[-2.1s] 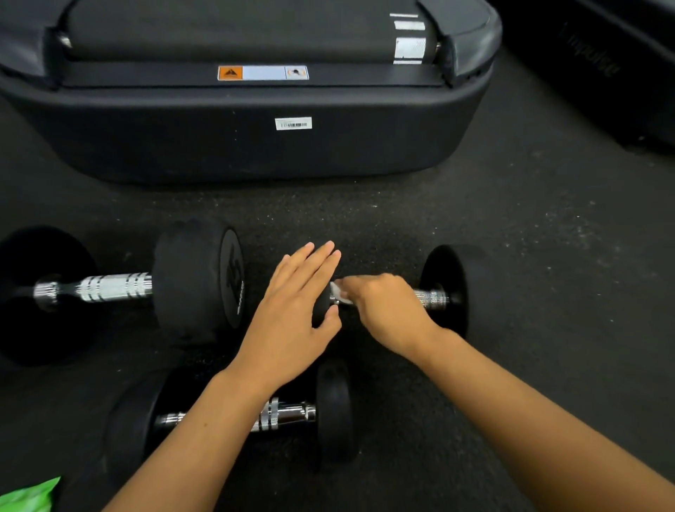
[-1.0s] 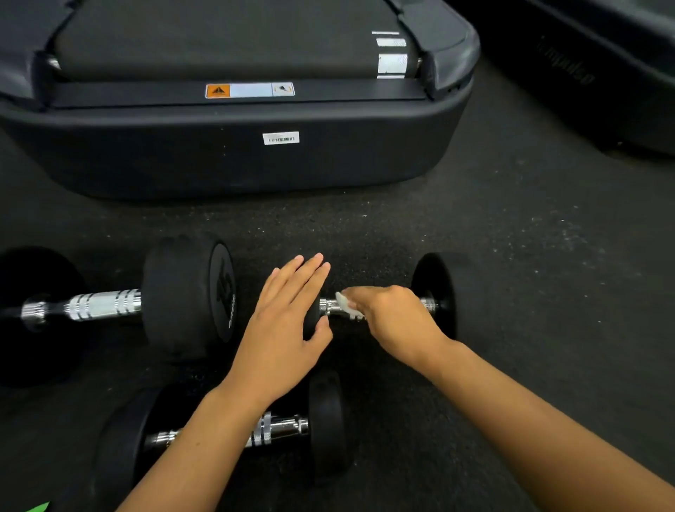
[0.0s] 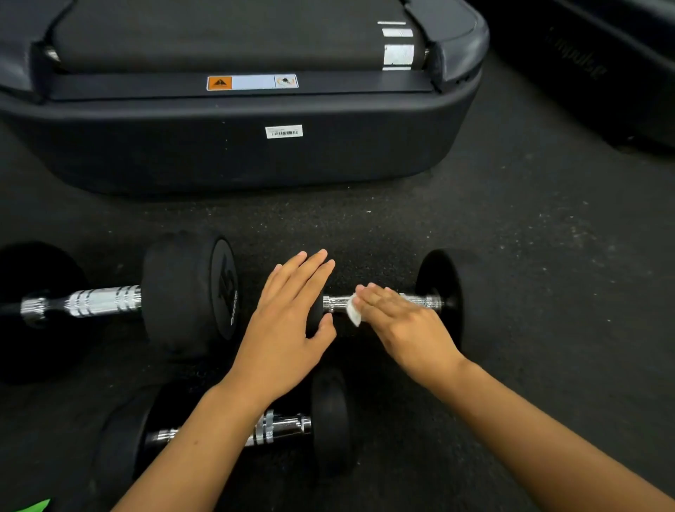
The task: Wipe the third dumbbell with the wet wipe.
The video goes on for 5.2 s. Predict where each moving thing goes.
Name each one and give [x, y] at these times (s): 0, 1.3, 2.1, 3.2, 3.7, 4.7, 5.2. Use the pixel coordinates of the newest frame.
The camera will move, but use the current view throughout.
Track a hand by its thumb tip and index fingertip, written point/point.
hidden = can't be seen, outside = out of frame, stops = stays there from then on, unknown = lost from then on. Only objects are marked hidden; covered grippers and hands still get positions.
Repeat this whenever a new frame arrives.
white wet wipe: [354, 309] [397, 303] [399, 302] [394, 298] [422, 291] [418, 305] [430, 301]
left hand: [333, 311]/[332, 257] [385, 311]/[390, 303] [386, 303]/[398, 276] [386, 292]/[391, 287] [426, 283]/[413, 301] [415, 314]/[416, 297] [433, 286]/[421, 302]
right hand: [377, 323]/[358, 296] [440, 279]/[442, 242] [445, 289]/[460, 252] [448, 285]/[458, 252] stops

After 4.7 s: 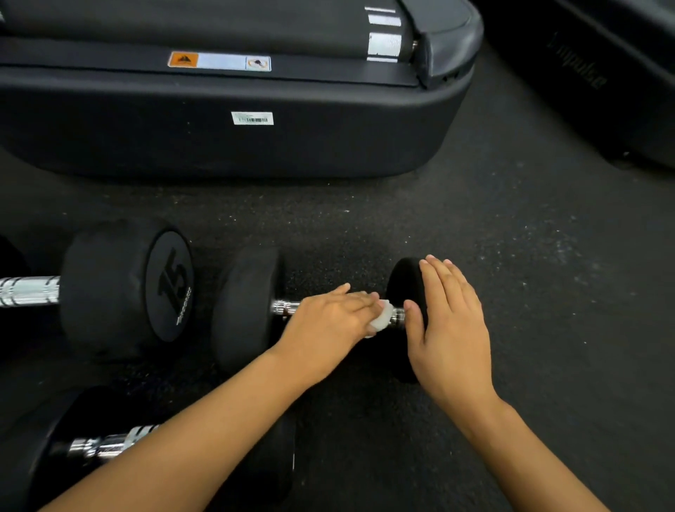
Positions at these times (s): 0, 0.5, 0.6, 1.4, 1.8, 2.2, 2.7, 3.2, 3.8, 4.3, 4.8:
white wet wipe: [381, 316] [395, 312] [394, 312] [399, 310] [399, 308] [394, 314] [399, 311] [398, 306] [392, 314] stops
left hand: [376, 326]/[381, 307] [399, 296]/[386, 313] [395, 310]/[389, 315] [392, 312]/[390, 308] [396, 296]/[389, 300] [398, 312]/[400, 300] [380, 324]/[387, 307] [395, 300]/[392, 305] [393, 311]/[398, 302] [381, 330]/[387, 306] [390, 316]/[400, 298]

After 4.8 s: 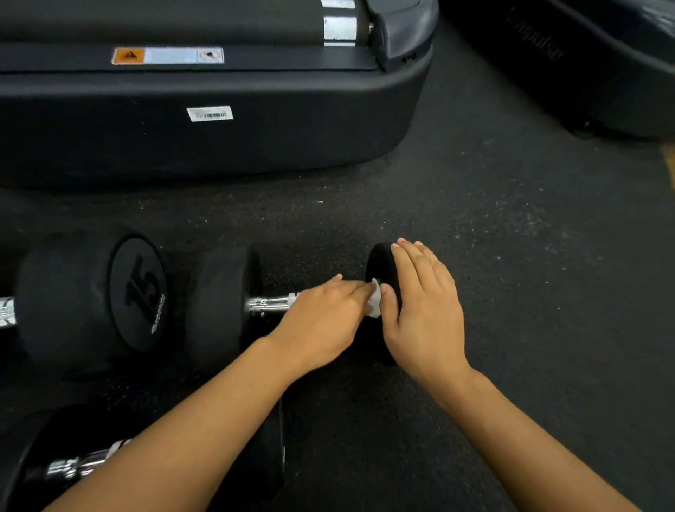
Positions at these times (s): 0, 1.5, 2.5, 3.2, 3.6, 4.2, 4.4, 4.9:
white wet wipe: [373, 299] [364, 298] [289, 308] [271, 305] [273, 313] [277, 305] [265, 307] [264, 300]
left hand: [368, 303]/[378, 284] [360, 310]/[368, 274] [257, 326]/[242, 255] [253, 329]/[245, 261] stops
right hand: [389, 280]/[399, 246] [377, 289]/[381, 253] [297, 329]/[300, 291] [285, 321]/[277, 297] [277, 320]/[274, 299] [296, 324]/[280, 293] [284, 325]/[273, 295] [278, 305]/[265, 289]

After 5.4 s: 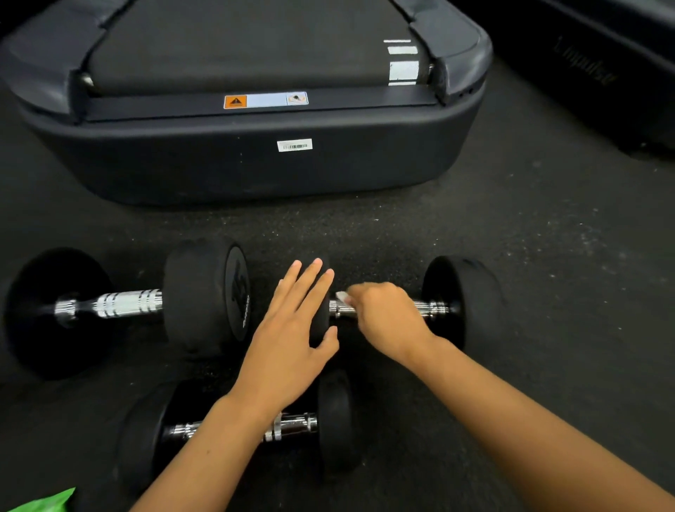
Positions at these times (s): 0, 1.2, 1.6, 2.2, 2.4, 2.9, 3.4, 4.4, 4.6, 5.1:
white wet wipe: [344, 299] [341, 313] [368, 307] [340, 309] [335, 304] [335, 307] [363, 309] [349, 311] [358, 322] [414, 288]
left hand: [336, 326]/[334, 265] [339, 327]/[333, 267] [339, 329]/[334, 267] [339, 329]/[333, 267] [336, 327]/[332, 266] [335, 324]/[332, 266] [338, 327]/[334, 267] [335, 325]/[330, 267] [338, 327]/[332, 267] [397, 294]/[403, 276]
right hand: [351, 299]/[350, 302] [365, 325]/[347, 301] [384, 314]/[373, 303] [360, 323]/[349, 302] [349, 323]/[341, 304] [349, 325]/[339, 303] [381, 319]/[364, 304] [369, 324]/[351, 295] [382, 327]/[355, 305] [419, 290]/[419, 277]

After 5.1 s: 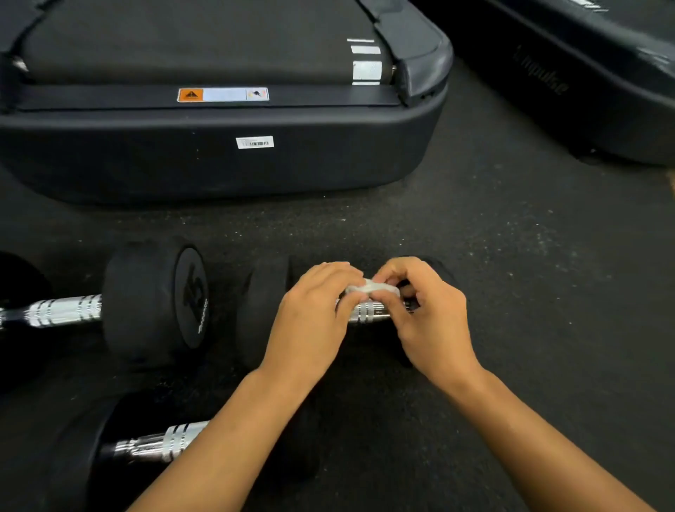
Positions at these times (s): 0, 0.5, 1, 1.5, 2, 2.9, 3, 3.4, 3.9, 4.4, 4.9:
white wet wipe: [372, 288] [397, 303] [397, 305] [398, 304] [401, 306] [389, 300] [398, 303] [386, 300] [381, 303] [347, 288] [320, 298]
left hand: [356, 295]/[362, 277] [389, 303]/[396, 296] [397, 309]/[402, 304] [400, 312]/[405, 308] [400, 315]/[394, 312] [387, 316]/[379, 305] [389, 327]/[389, 308] [379, 327]/[378, 301] [364, 331]/[375, 299] [313, 329]/[307, 267] [300, 327]/[295, 265]
right hand: [377, 291]/[376, 278] [405, 291]/[417, 259] [411, 288]/[417, 260] [412, 289]/[416, 259] [411, 288]/[416, 258] [411, 291]/[415, 260] [412, 290]/[416, 260] [413, 290]/[415, 259] [404, 300]/[405, 266] [357, 295]/[352, 269] [334, 334]/[311, 310]

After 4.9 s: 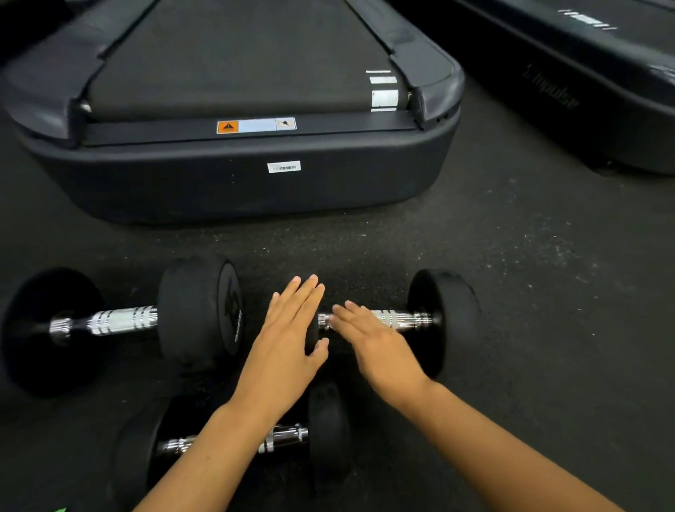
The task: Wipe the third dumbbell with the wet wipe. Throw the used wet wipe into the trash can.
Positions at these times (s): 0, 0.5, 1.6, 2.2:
white wet wipe: [345, 308] [324, 316] [352, 332] hidden
left hand: [328, 336]/[323, 278] [325, 334]/[324, 279] [313, 359]/[292, 290] unknown
right hand: [359, 343]/[336, 320] [337, 326]/[326, 301] [373, 339]/[349, 320] unknown

